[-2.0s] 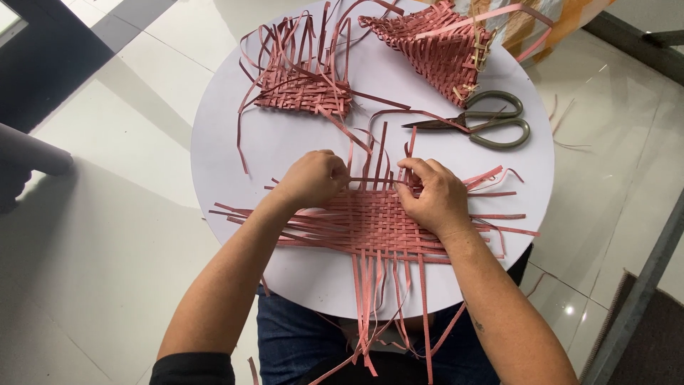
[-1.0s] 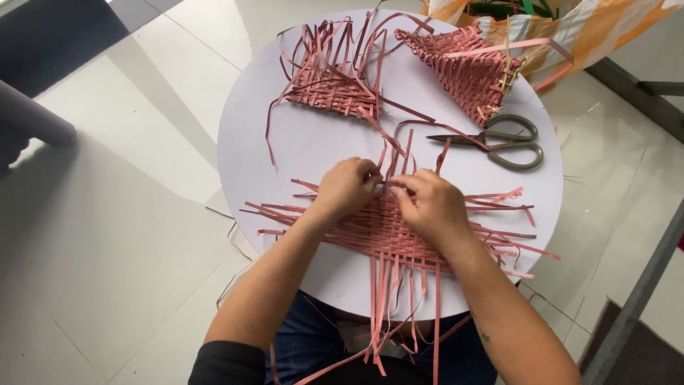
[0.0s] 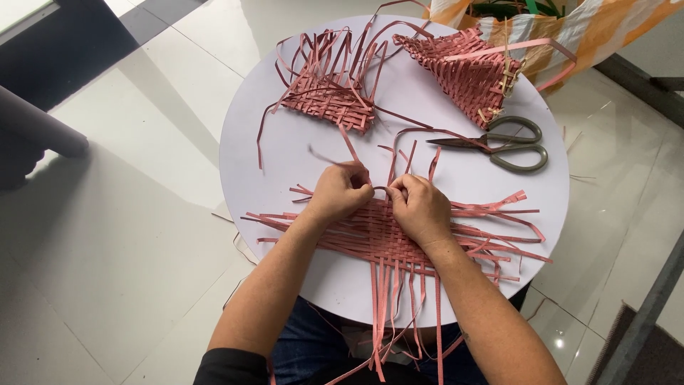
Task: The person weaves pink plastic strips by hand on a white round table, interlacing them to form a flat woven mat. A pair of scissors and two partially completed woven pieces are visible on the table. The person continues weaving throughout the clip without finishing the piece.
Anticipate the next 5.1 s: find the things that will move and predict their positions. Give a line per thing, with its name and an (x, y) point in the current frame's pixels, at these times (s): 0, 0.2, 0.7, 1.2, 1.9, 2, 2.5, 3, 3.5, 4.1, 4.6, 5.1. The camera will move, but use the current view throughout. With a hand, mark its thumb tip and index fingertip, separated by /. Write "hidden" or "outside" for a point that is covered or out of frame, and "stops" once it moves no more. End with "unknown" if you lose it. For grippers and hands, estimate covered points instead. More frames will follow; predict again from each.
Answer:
flat pink woven mat: (393, 230) (392, 230) (392, 232) (402, 236) stops
left hand: (369, 189)/(371, 186) (369, 191)/(372, 189) (368, 184)/(375, 177) (428, 275)/(407, 220) (427, 274)/(411, 227) (426, 275)/(412, 226) (427, 269)/(413, 226) (422, 240)/(401, 197) (417, 241)/(405, 195) (415, 238)/(408, 197) (418, 238)/(409, 197) (417, 237)/(404, 193)
right hand: (390, 191)/(392, 193) (390, 190)/(393, 191) (404, 188)/(398, 183) (447, 201)/(440, 201) (434, 202)/(435, 200) (435, 202)/(436, 195) (438, 201)/(434, 202) (437, 203)/(433, 205) (436, 201)/(432, 203) (443, 200)/(437, 203) (437, 199)/(431, 202) (443, 198)/(437, 202)

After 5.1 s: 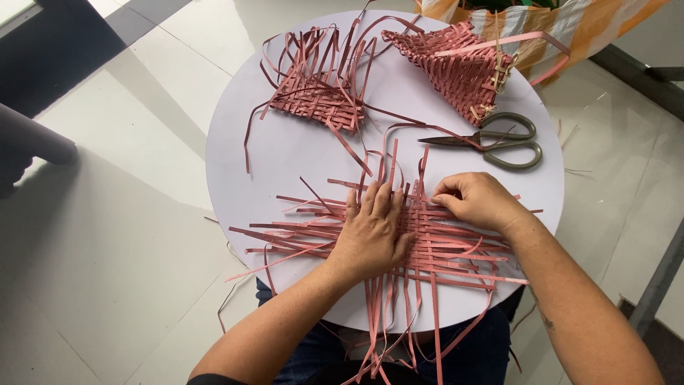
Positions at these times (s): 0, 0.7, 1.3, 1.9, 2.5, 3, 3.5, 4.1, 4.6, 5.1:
left hand: (412, 238)/(398, 193) (411, 239)/(395, 192) (411, 241)/(397, 197) (410, 241)/(397, 201) (409, 244)/(395, 210) (408, 245)/(395, 214) (409, 246)/(394, 218) (408, 244)/(397, 211) stops
right hand: (437, 197)/(432, 202) (444, 204)/(437, 193) (417, 217)/(415, 199) (418, 220)/(415, 204) (417, 222)/(416, 207) (417, 221)/(416, 210) (418, 221)/(415, 212) (442, 212)/(439, 212) (436, 206)/(435, 212) (427, 213)/(428, 206)

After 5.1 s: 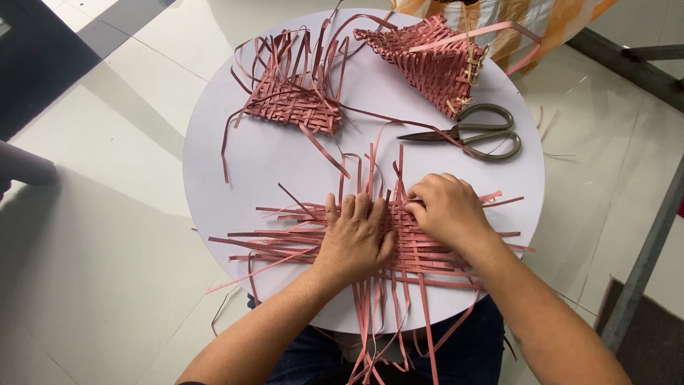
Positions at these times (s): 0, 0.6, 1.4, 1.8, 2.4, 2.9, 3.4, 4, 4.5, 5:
flat pink woven mat: (386, 238) (386, 240) (387, 239) (384, 239) (368, 238) (373, 239) (374, 236) (373, 239) (376, 242) (377, 215)
left hand: (391, 239)/(380, 206) (389, 239)/(381, 203) (390, 238)/(379, 216) (383, 233)/(379, 211) (361, 252)/(340, 244) (362, 253)/(337, 250) (375, 264)/(352, 254) (372, 287)/(341, 295) (379, 294)/(358, 286) (358, 261)/(352, 261)
right hand: (408, 206)/(409, 199) (412, 226)/(404, 204) (401, 241)/(399, 204) (392, 227)/(389, 203) (388, 231)/(386, 215) (351, 211)/(344, 214) (358, 212)/(351, 214) (346, 222)/(347, 228) (351, 224)/(349, 234) (366, 189)/(359, 189)

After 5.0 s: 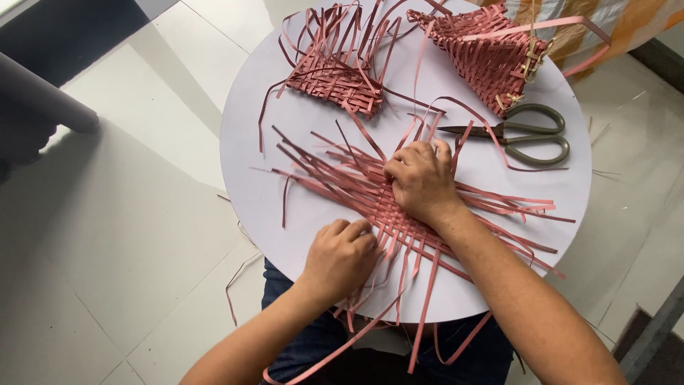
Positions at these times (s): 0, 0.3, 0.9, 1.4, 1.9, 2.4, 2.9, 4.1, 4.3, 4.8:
flat pink woven mat: (404, 203) (403, 198) (409, 197) (413, 198) (419, 203) (418, 208) (415, 209) (418, 215) stops
left hand: (379, 246)/(373, 245) (374, 231)/(371, 225) (388, 226)/(392, 230) (389, 222)/(397, 227) (395, 228)/(401, 228) (407, 236)/(409, 230) (428, 238)/(440, 214) (436, 251)/(461, 219) (436, 250)/(461, 217) (437, 248)/(457, 215)
right hand: (396, 176)/(389, 175) (408, 213)/(402, 193) (421, 247)/(412, 232) (421, 242)/(415, 236) (457, 247)/(455, 233) (444, 259)/(449, 232) (436, 259)/(449, 228) (443, 261)/(451, 243) (443, 262)/(448, 243) (446, 270)/(452, 246)

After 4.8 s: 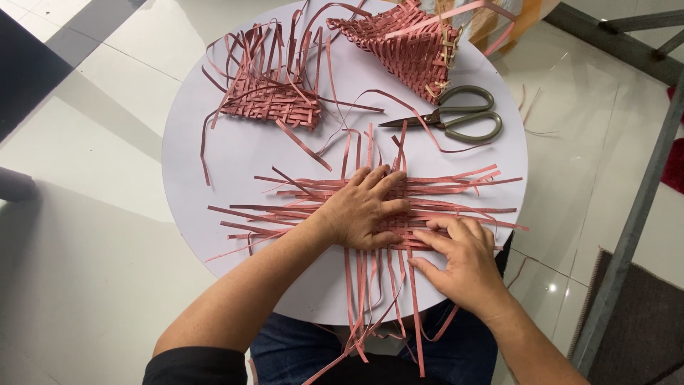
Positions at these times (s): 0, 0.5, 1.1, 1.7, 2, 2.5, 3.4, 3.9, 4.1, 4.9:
left hand: (400, 240)/(412, 204) (398, 242)/(410, 203) (368, 230)/(366, 229) (373, 219)/(372, 223) (371, 218)/(368, 225) (366, 227)/(367, 219) (376, 274)/(343, 276) (374, 277)/(346, 270) (373, 278)/(350, 269) (338, 223)/(344, 210)
right hand: (413, 260)/(414, 235) (406, 261)/(418, 237) (411, 228)/(409, 218) (403, 225)/(403, 220) (405, 225)/(404, 221) (405, 226)/(404, 217) (357, 212)/(346, 214) (354, 213)/(346, 215) (354, 212)/(347, 215) (371, 192)/(353, 195)

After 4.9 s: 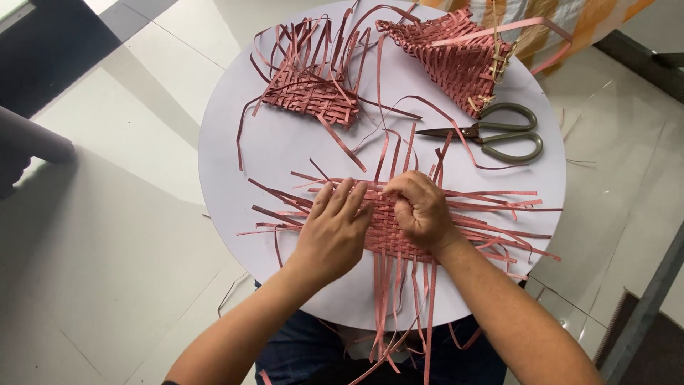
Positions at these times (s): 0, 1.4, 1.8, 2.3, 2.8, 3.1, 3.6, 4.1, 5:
flat pink woven mat: (398, 221) (399, 221) (400, 223) (407, 219) (409, 216) (410, 217) (410, 220) (412, 224) (409, 226)
left hand: (363, 223)/(371, 210) (381, 221)/(381, 204) (378, 222)/(380, 204) (398, 212)/(403, 184) (408, 202)/(405, 188) (408, 202)/(401, 194) (411, 207)/(400, 197) (411, 212)/(399, 201) (407, 214)/(405, 204)
right hand: (400, 196)/(381, 197) (403, 191)/(390, 181) (410, 222)/(418, 191) (422, 212)/(431, 184) (424, 212)/(433, 186) (424, 212)/(432, 187) (424, 213)/(432, 190) (423, 215)/(431, 196) (416, 216)/(432, 193)

